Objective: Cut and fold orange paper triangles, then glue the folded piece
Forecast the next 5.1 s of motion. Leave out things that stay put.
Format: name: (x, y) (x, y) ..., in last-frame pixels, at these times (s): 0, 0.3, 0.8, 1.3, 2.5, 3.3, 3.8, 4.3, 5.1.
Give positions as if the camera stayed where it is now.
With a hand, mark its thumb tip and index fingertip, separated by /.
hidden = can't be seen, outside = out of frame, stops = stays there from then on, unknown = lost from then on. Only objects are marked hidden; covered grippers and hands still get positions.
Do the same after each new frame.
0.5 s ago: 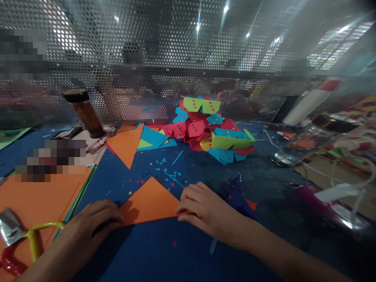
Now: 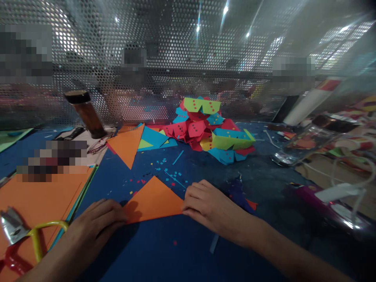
left hand: (123, 221)/(129, 221) (108, 240)/(129, 227) (140, 259)/(140, 226) (150, 266)/(147, 225) (152, 263)/(148, 222) (128, 265)/(132, 228) unknown
right hand: (184, 212)/(186, 213) (184, 211)/(186, 213) (181, 213)/(185, 215) (174, 232)/(166, 216) (177, 228)/(172, 219) (185, 216)/(186, 217) (190, 194)/(196, 205) (180, 217)/(180, 213) (179, 214)/(181, 215)

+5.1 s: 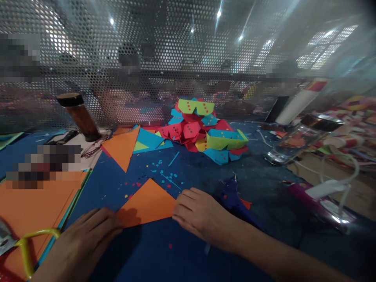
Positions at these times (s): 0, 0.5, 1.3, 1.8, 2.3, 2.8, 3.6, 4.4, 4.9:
left hand: (119, 231)/(122, 227) (122, 226)/(119, 227) (123, 222)/(123, 222) (102, 242)/(126, 226) (132, 249)/(135, 224) (137, 252)/(141, 220) (145, 263)/(148, 224) (141, 269)/(138, 227) (122, 266)/(127, 229)
right hand: (175, 216)/(176, 217) (176, 217)/(178, 219) (176, 211)/(177, 213) (179, 216)/(167, 215) (179, 224)/(166, 218) (171, 230)/(164, 220) (164, 248)/(154, 219) (167, 244)/(159, 221) (173, 233)/(166, 223)

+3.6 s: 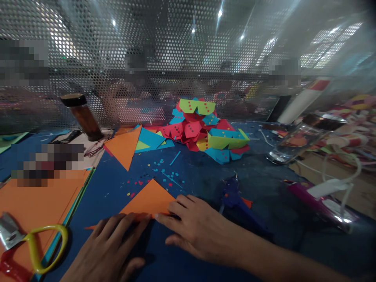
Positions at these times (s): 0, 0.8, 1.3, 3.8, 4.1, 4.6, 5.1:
orange paper triangle: (153, 202) (152, 204) (152, 204) (152, 205) (152, 200) (148, 185) (159, 188)
left hand: (148, 259)/(150, 221) (144, 264)/(141, 225) (125, 262)/(129, 227) unknown
right hand: (166, 244)/(156, 216) (169, 241)/(161, 219) (174, 230)/(168, 220) (177, 213)/(181, 212) (179, 207)/(182, 209) (179, 204)/(184, 211) (187, 189)/(187, 189)

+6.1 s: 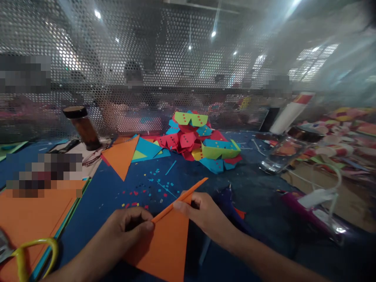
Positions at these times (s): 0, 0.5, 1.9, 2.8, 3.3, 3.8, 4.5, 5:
orange paper triangle: (164, 239) (149, 225) (152, 228) (149, 228) (150, 225) stops
left hand: (157, 220)/(151, 235) (147, 208)/(145, 217) (142, 213)/(149, 219) (144, 245)/(146, 228) (142, 277)/(154, 238) outside/(154, 235) outside/(152, 238) outside/(151, 238)
right hand: (173, 203)/(180, 214) (175, 225)/(158, 221) (160, 238)/(159, 237) (159, 238)/(159, 235) (159, 236)/(158, 229) (162, 239)/(155, 230) stops

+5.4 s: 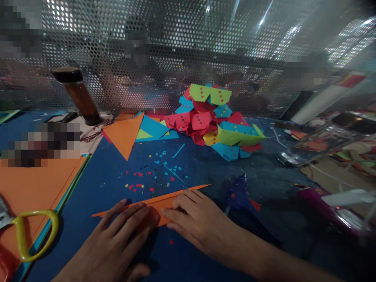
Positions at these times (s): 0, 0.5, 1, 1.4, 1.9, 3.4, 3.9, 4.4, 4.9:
left hand: (151, 270)/(156, 223) (153, 271)/(157, 224) (150, 273)/(156, 228) (149, 269)/(156, 229) (154, 265)/(155, 231) (151, 220)/(157, 220) (143, 225)/(157, 220) (135, 227)/(156, 223) (140, 220)/(155, 223)
right hand: (170, 224)/(163, 215) (169, 225)/(162, 214) (169, 225)/(162, 214) (167, 224)/(165, 217) (165, 223)/(163, 212) (178, 224)/(165, 214) (178, 224)/(166, 211) (180, 224)/(163, 210) (178, 196)/(172, 196)

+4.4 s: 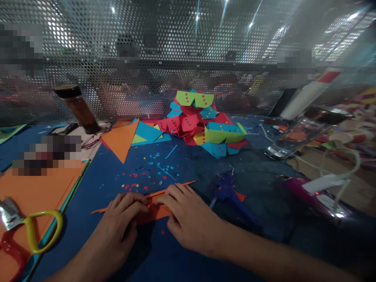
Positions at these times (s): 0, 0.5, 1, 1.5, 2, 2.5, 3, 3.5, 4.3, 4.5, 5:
orange paper triangle: (153, 207) (154, 207) (152, 211) (150, 210) (150, 210) (151, 203) (152, 205) (152, 205) (147, 205) (143, 209) (142, 212)
blue glue gun: (227, 190) (227, 190) (227, 190) (227, 190) (227, 190) (228, 190) (228, 191) (264, 196) (179, 194) (172, 198) (169, 201)
left hand: (130, 220)/(150, 215) (134, 213)/(148, 215) (137, 201)/(143, 202) (136, 198)/(142, 199) (136, 202)/(145, 199) (130, 201)/(139, 196) (131, 202)/(139, 195) (131, 203)/(138, 199) (127, 200)/(129, 202) (126, 201)/(131, 201) (125, 203)/(132, 204)
right hand: (170, 215)/(156, 204) (169, 191)/(164, 192) (165, 194)/(166, 195) (160, 195)/(161, 196) (162, 195)/(163, 195) (197, 177)/(198, 175) (238, 205)/(238, 196) (248, 217)/(235, 203) (170, 221)/(168, 208) (165, 225)/(164, 215) (161, 225)/(157, 211)

